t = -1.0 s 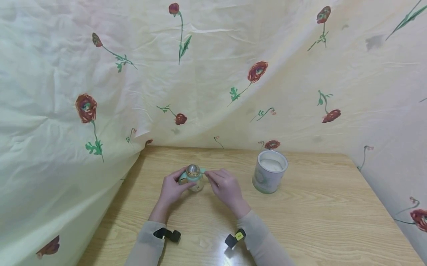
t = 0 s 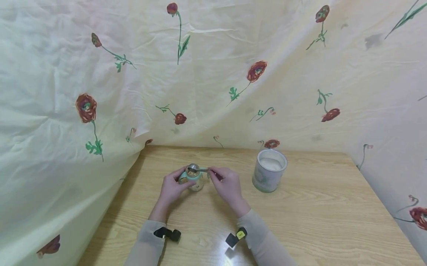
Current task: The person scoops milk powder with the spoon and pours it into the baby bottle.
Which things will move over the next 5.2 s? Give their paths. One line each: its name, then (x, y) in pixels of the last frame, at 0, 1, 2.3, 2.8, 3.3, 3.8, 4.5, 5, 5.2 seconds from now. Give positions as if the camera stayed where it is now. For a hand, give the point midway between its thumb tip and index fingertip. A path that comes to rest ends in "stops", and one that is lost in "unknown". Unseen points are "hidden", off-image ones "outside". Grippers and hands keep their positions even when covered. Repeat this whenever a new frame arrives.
metal measuring spoon: (202, 170) (203, 169) (221, 160) (241, 157) (266, 156) (279, 160) (281, 161) (276, 159) (275, 159)
left hand: (200, 174) (198, 173) (199, 160) (218, 157) (243, 163) (263, 167) (271, 161) stops
right hand: (216, 171) (217, 168) (239, 161) (260, 160) (287, 160) (299, 163) (295, 163) (286, 161) (284, 161)

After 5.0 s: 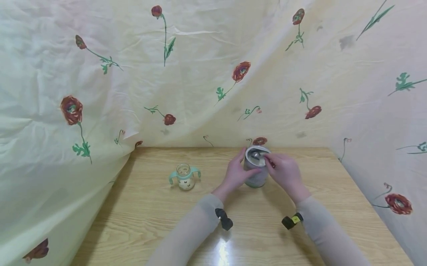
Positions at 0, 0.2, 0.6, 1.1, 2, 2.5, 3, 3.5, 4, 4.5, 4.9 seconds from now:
right hand: (272, 157) (270, 157) (264, 160) (261, 160) (272, 158) (287, 158) stops

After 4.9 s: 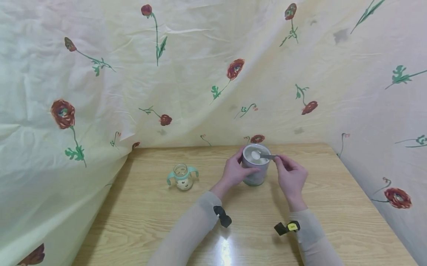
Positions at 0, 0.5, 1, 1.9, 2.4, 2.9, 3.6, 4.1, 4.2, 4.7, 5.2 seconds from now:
metal measuring spoon: (265, 156) (265, 156) (265, 156) (266, 155) (266, 154) (265, 153) (261, 153) (251, 153) (249, 153) (236, 155) (222, 158)
left hand: (260, 156) (259, 157) (259, 157) (259, 157) (255, 158) (247, 159) (232, 160) (213, 160) (208, 160) (188, 161) (184, 166)
right hand: (284, 156) (284, 156) (284, 156) (286, 156) (285, 154) (284, 155) (280, 155) (271, 155) (269, 155) (255, 156) (241, 159)

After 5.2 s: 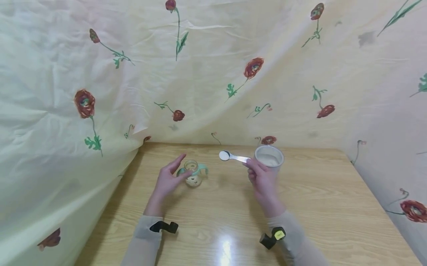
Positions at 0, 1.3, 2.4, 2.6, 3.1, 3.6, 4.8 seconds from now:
metal measuring spoon: (235, 157) (206, 162) (201, 165) (201, 166) (201, 168) stops
left hand: (195, 163) (197, 169) stops
right hand: (253, 160) (224, 162) (217, 164) (215, 166) (212, 170) (209, 173) (209, 173)

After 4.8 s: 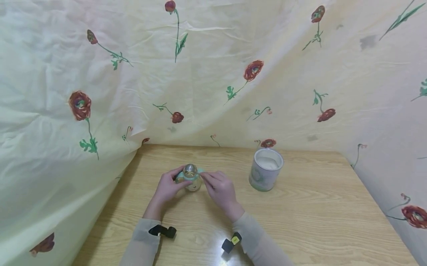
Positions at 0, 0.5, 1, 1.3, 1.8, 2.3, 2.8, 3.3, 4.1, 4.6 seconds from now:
metal measuring spoon: (199, 173) (200, 173) (200, 172) (199, 173) (200, 173) (200, 171) (202, 169) (210, 165) (245, 157) (271, 159)
right hand: (208, 176) (209, 175) (209, 176) (209, 176) (209, 176) (213, 173) (216, 169) (228, 164) (264, 159) (291, 161)

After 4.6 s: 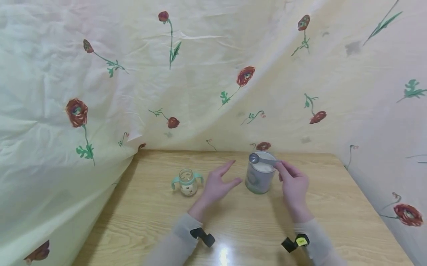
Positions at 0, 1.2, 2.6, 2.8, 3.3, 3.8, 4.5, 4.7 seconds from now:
metal measuring spoon: (265, 160) (270, 163) (265, 167) (266, 166) (269, 166) (273, 163) stops
left hand: (245, 169) (264, 166) (266, 162) stops
right hand: (284, 162) (281, 166) (272, 166) (277, 163) (286, 163) (293, 162) (295, 167) (295, 167)

